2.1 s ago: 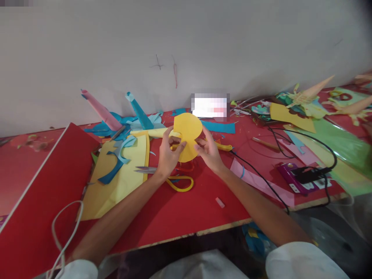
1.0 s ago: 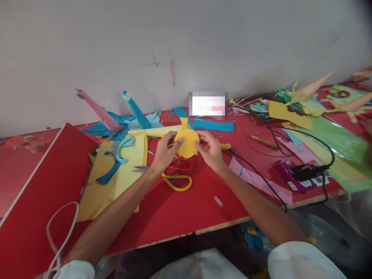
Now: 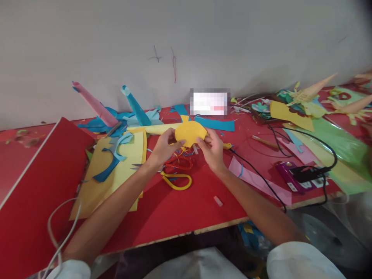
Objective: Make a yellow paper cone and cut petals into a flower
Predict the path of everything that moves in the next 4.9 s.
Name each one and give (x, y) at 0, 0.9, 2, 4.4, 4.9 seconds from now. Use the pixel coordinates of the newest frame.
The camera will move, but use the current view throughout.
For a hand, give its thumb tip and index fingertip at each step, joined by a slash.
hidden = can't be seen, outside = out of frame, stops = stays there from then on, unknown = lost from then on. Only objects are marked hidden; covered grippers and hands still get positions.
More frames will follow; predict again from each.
rounded yellow paper piece: (190, 133) (185, 140) (176, 115) hidden hidden
scissors with yellow and red handles: (159, 169) (159, 169) (159, 170) (187, 143) (187, 143)
left hand: (188, 141)/(180, 136) (184, 146)/(182, 133) (178, 122)/(173, 107) unknown
right hand: (196, 137)/(198, 128) (196, 139)/(194, 134) (168, 180)/(169, 167) (184, 156)/(186, 162) (184, 156)/(187, 162)

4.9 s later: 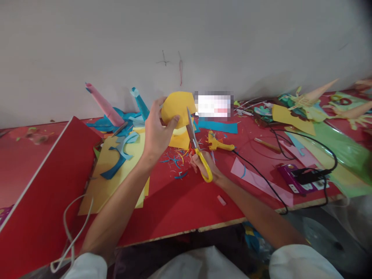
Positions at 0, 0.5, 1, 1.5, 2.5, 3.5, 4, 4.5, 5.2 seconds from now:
rounded yellow paper piece: hidden (178, 109) (177, 110) (177, 110) (176, 112) (177, 116) (178, 118) (180, 119) (183, 120)
right hand: (190, 155)/(193, 161) (195, 153)/(195, 165) (195, 151)/(195, 164) (196, 150)/(196, 164) (197, 149)/(196, 164) (197, 151)/(189, 164) (197, 150)/(192, 165) (197, 149)/(193, 162) (200, 147)/(194, 162)

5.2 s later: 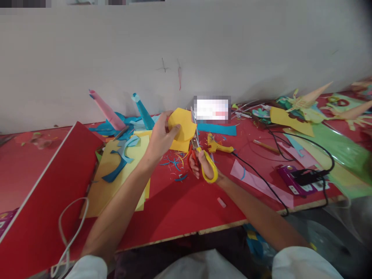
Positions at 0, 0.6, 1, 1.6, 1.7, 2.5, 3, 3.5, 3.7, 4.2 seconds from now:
rounded yellow paper piece: (182, 124) (185, 126) (189, 127) (189, 128) (189, 127) (188, 124) (188, 126) (180, 132) (185, 140) (193, 134)
scissors with yellow and red handles: (196, 143) (197, 143) (197, 144) (197, 144) (197, 144) (198, 144) (167, 173) (161, 173) stops
left hand: (180, 126)/(178, 114) (182, 125)/(180, 116) (183, 127)/(181, 120) (183, 127)/(180, 120) (184, 127)/(180, 120) (184, 123)/(179, 122) (186, 119)/(180, 115) (172, 120)/(182, 118) (181, 130)/(192, 130) (190, 140)/(189, 121)
right hand: (199, 150)/(193, 165) (200, 149)/(194, 164) (201, 148)/(194, 164) (200, 148)/(195, 164) (200, 148)/(196, 164) (198, 148)/(194, 165) (171, 181)/(176, 172) (187, 152)/(185, 153) (195, 146)/(191, 147) (201, 141)/(201, 148)

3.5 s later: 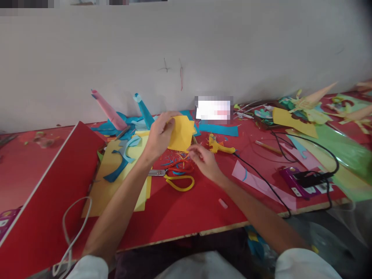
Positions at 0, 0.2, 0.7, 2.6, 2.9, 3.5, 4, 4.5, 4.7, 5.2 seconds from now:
rounded yellow paper piece: (182, 133) (187, 140) (194, 135) (182, 115) (175, 111) (169, 108) (178, 116) (181, 120) (181, 121) (183, 124)
scissors with yellow and red handles: (162, 173) (162, 173) (162, 173) (184, 145) (196, 137) (188, 147) (192, 145) (194, 143) stops
left hand: (174, 120)/(184, 119) (182, 130)/(194, 130) (191, 140)/(191, 121) (182, 123)/(173, 100) (178, 119)/(168, 99) (170, 115)/(158, 98) (179, 123)/(171, 102) (186, 128)/(173, 106) (180, 121)/(169, 103) (180, 127)/(174, 111)
right hand: (188, 152)/(186, 153) (197, 146)/(193, 147) (202, 141)/(203, 148) (180, 157)/(189, 157) (194, 144)/(191, 156) (188, 159)/(181, 163) (189, 157)/(185, 160) (194, 154)/(190, 158) (195, 154)/(189, 159) (196, 151)/(189, 159)

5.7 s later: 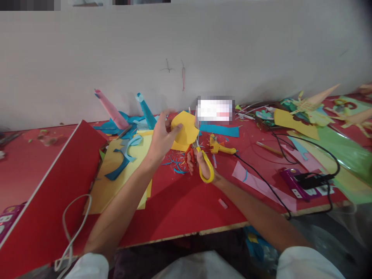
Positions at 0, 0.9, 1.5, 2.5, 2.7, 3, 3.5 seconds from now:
rounded yellow paper piece: (185, 127) (190, 132) (191, 131) (186, 134) (186, 137) (187, 139) (189, 142)
scissors with yellow and red handles: (196, 144) (196, 143) (197, 144) (204, 138) (206, 135) (206, 139) (213, 137)
left hand: (182, 125)/(177, 112) (185, 128)/(184, 118) (182, 128)/(184, 121) (178, 126)/(183, 121) (179, 128)/(189, 122) (180, 132)/(195, 126) (189, 137)/(200, 137)
right hand: (198, 151)/(190, 160) (199, 149)/(190, 161) (199, 149)/(192, 157) (204, 145)/(196, 158) (194, 150)/(196, 157) (190, 152)/(192, 156) (196, 147)/(199, 154)

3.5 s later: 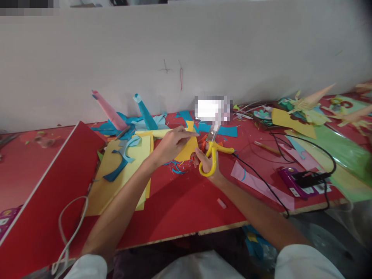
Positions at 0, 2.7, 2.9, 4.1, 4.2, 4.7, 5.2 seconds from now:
rounded yellow paper piece: (187, 143) (180, 120) (180, 119) (180, 123) (180, 123) (179, 124) (181, 126)
scissors with yellow and red handles: (212, 137) (194, 144) stops
left hand: (187, 137)/(198, 137) (183, 130)/(177, 109) (186, 131)/(177, 108) unknown
right hand: (194, 147)/(197, 154) (193, 157)/(188, 163) (194, 156)/(188, 164) (196, 154)/(189, 164) stops

